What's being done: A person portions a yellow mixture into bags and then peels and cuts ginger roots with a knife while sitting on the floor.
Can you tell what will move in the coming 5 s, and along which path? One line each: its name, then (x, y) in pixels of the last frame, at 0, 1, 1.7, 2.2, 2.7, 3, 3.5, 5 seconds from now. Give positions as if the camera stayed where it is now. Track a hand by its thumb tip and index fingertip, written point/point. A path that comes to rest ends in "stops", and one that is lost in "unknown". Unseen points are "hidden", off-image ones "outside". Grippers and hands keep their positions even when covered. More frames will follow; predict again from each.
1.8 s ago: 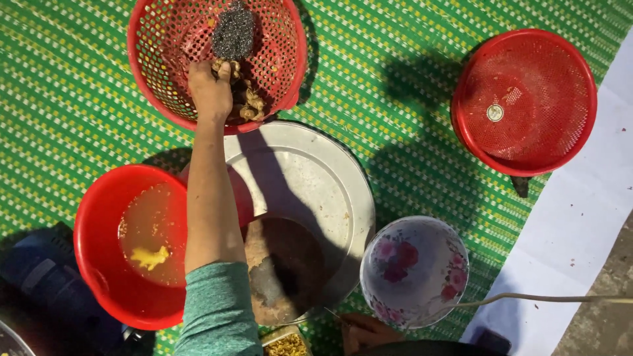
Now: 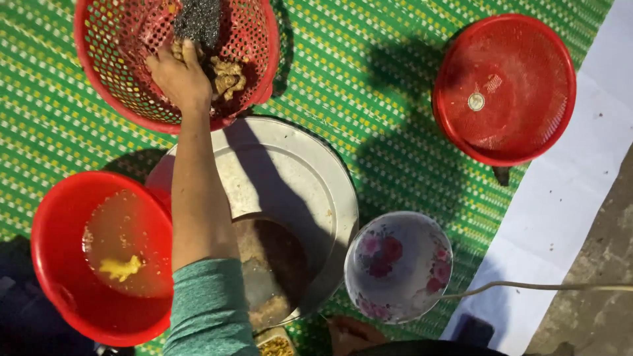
large knobby ginger root: (216, 71) (293, 220) (303, 211) (307, 216) (278, 110) (235, 59) (235, 59) hidden
small ginger piece: hidden hidden hidden (276, 199) (265, 259) (281, 272) (248, 269) (302, 348)
kitchen knife with wooden handle: (331, 322) (311, 325) (311, 325) (311, 325) (311, 325) (311, 325) (287, 300) outside
clear plastic container of ginger peels: (275, 344) (275, 344) (275, 344) (275, 344) (275, 344) (275, 344) (275, 344) (324, 341)
left hand: (186, 43)/(170, 41) (299, 250)/(295, 221) (291, 215)/(293, 201) (262, 191)/(282, 190) (247, 252)/(263, 246) (280, 267)/(288, 260) (240, 266)/(249, 261) (306, 342)/(306, 342)
right hand: (339, 336)/(329, 321) (322, 247)/(316, 213) (304, 205)/(304, 198) (310, 199)/(305, 202) (287, 105)/(294, 103) (285, 154)/(283, 152) (305, 265)/(310, 247) (433, 333)/(432, 312)

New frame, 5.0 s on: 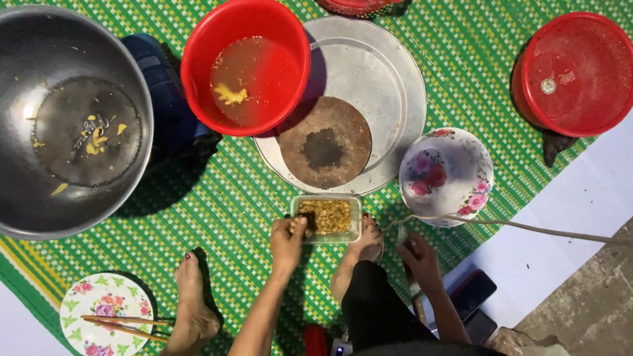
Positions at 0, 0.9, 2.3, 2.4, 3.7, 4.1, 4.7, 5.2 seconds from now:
small ginger piece: (296, 226) (284, 240) (287, 238) (287, 239) (278, 237) (274, 236) (282, 234) (280, 231)
kitchen knife with wooden handle: (407, 255) hidden (304, 247) (308, 250) (304, 257) stops
clear plastic container of ginger peels: (326, 219) (302, 218) (288, 211) stops
left hand: (303, 221)/(299, 225) (278, 237)/(282, 240) (277, 238)/(279, 226) (276, 240)/(277, 228) (280, 241)/(277, 230) (283, 239)/(266, 220) (282, 236)/(271, 218) (291, 237)/(274, 217)
right hand: (401, 251)/(404, 237) (355, 247)/(349, 233) (314, 243)/(300, 228) (317, 240)/(303, 231) (308, 238)/(293, 228) (304, 240)/(295, 222) (308, 231)/(295, 224) (307, 237)/(296, 222)

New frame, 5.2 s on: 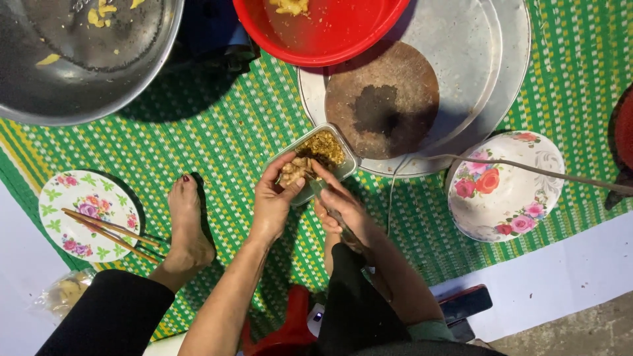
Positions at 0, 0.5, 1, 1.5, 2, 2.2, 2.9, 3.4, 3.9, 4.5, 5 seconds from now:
small ginger piece: (294, 173) (295, 175) (298, 174) (298, 178) (298, 181) (295, 180) (294, 183) (286, 182) (292, 183) (301, 189) (299, 193)
kitchen knife with wooden handle: (334, 213) (336, 212) (351, 209) (343, 208) (346, 211) (334, 217) (338, 213) (336, 216) (333, 223) (336, 212) (334, 215)
left hand: (304, 183)/(291, 155) (307, 184)/(292, 161) (308, 188)/(295, 159) (309, 192)/(296, 160) (312, 197)/(298, 164) (310, 194)/(295, 162) (292, 183)/(284, 171) (290, 183)/(277, 172) (302, 192)/(293, 169) (295, 191)/(302, 172) (294, 193)/(302, 176)
right hand: (326, 190)/(313, 167) (332, 180)/(315, 183) (343, 170)/(329, 192) (339, 180)/(331, 211) (339, 184)/(322, 186) (329, 191)/(319, 201) (330, 188)/(317, 191) (329, 189)/(324, 206) (322, 203)/(312, 176) (332, 197)/(318, 176) (330, 188)/(327, 219)

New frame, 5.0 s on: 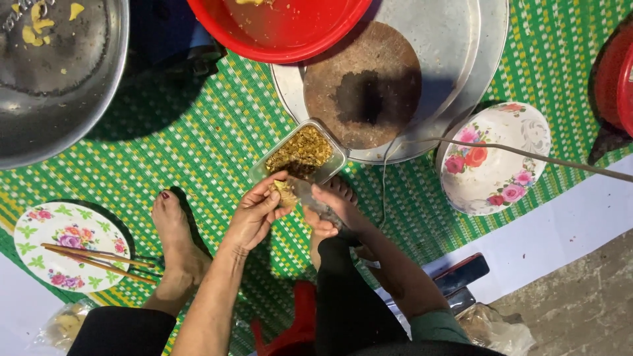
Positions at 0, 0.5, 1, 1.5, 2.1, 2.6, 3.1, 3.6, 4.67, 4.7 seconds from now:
small ginger piece: (284, 192) (284, 190) (281, 188) (277, 185) (275, 180) (279, 184) (279, 188) (280, 191) (285, 176) (286, 175)
left hand: (278, 193)/(284, 174) (279, 190)/(283, 172) (272, 190)/(278, 174) (273, 186)/(272, 167) (280, 190)/(266, 155) (284, 193)/(279, 166) (288, 197)/(282, 171) (291, 197)/(287, 177) (272, 175)/(277, 160) (273, 176)/(277, 159)
right hand: (315, 181)/(317, 214) (319, 176)/(317, 212) (313, 169)/(311, 205) (316, 194)/(303, 177) (314, 193)/(296, 174) (307, 199)/(294, 172) (308, 208)/(296, 176) (304, 208)/(290, 175) (318, 186)/(305, 167) (315, 189)/(305, 167)

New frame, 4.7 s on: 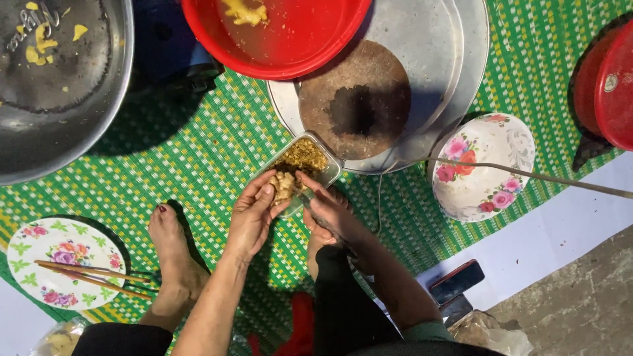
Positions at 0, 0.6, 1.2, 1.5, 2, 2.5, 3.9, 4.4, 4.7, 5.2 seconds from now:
left hand: (270, 187)/(273, 171) (268, 187)/(265, 169) (263, 184)/(262, 163) (264, 182)/(261, 162) (257, 177)/(281, 171) (272, 180)/(292, 177) (269, 174)/(284, 176) (276, 174)/(285, 177) (275, 176)/(282, 172) (272, 178)/(282, 173)
right hand: (311, 200)/(301, 178) (309, 198)/(297, 181) (317, 184)/(310, 212) (307, 192)/(302, 184) (306, 204)/(299, 176) (312, 197)/(299, 175) (310, 212)/(297, 187) (313, 197)/(300, 185) (307, 203)/(294, 183) (307, 206)/(292, 185)

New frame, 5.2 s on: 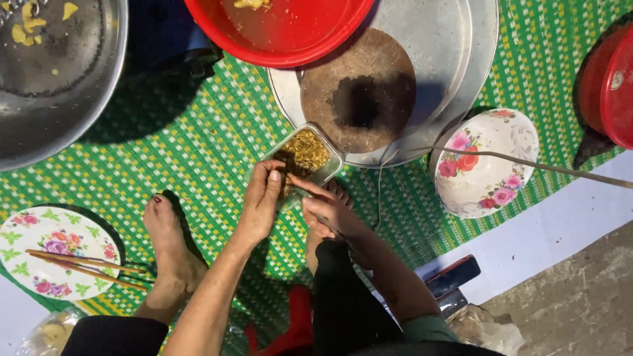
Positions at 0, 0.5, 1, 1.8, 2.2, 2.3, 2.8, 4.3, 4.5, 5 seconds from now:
small ginger piece: (285, 185) (283, 182) (292, 174) (290, 188) (285, 178) (286, 177) (290, 179) (287, 173) stops
kitchen knife with wooden handle: (320, 215) (322, 205) (333, 208) (347, 202) (332, 200) (333, 202) (341, 194) (337, 200) stops
left hand: (272, 172)/(283, 167) (268, 171)/(281, 160) (297, 193)/(302, 153) (300, 206)/(299, 169) (298, 195)/(293, 161) (300, 196)/(295, 163) (306, 198)/(299, 162) (301, 190)/(290, 156) (302, 189)/(289, 156) (297, 186)/(282, 155)
right hand: (307, 201)/(292, 180) (319, 191)/(304, 177) (321, 194)/(310, 167) (334, 176)/(322, 185) (319, 191)/(306, 167) (321, 187)/(307, 168) (327, 173)/(315, 158) (326, 187)/(311, 171) (322, 190)/(308, 169) (327, 182)/(307, 167)

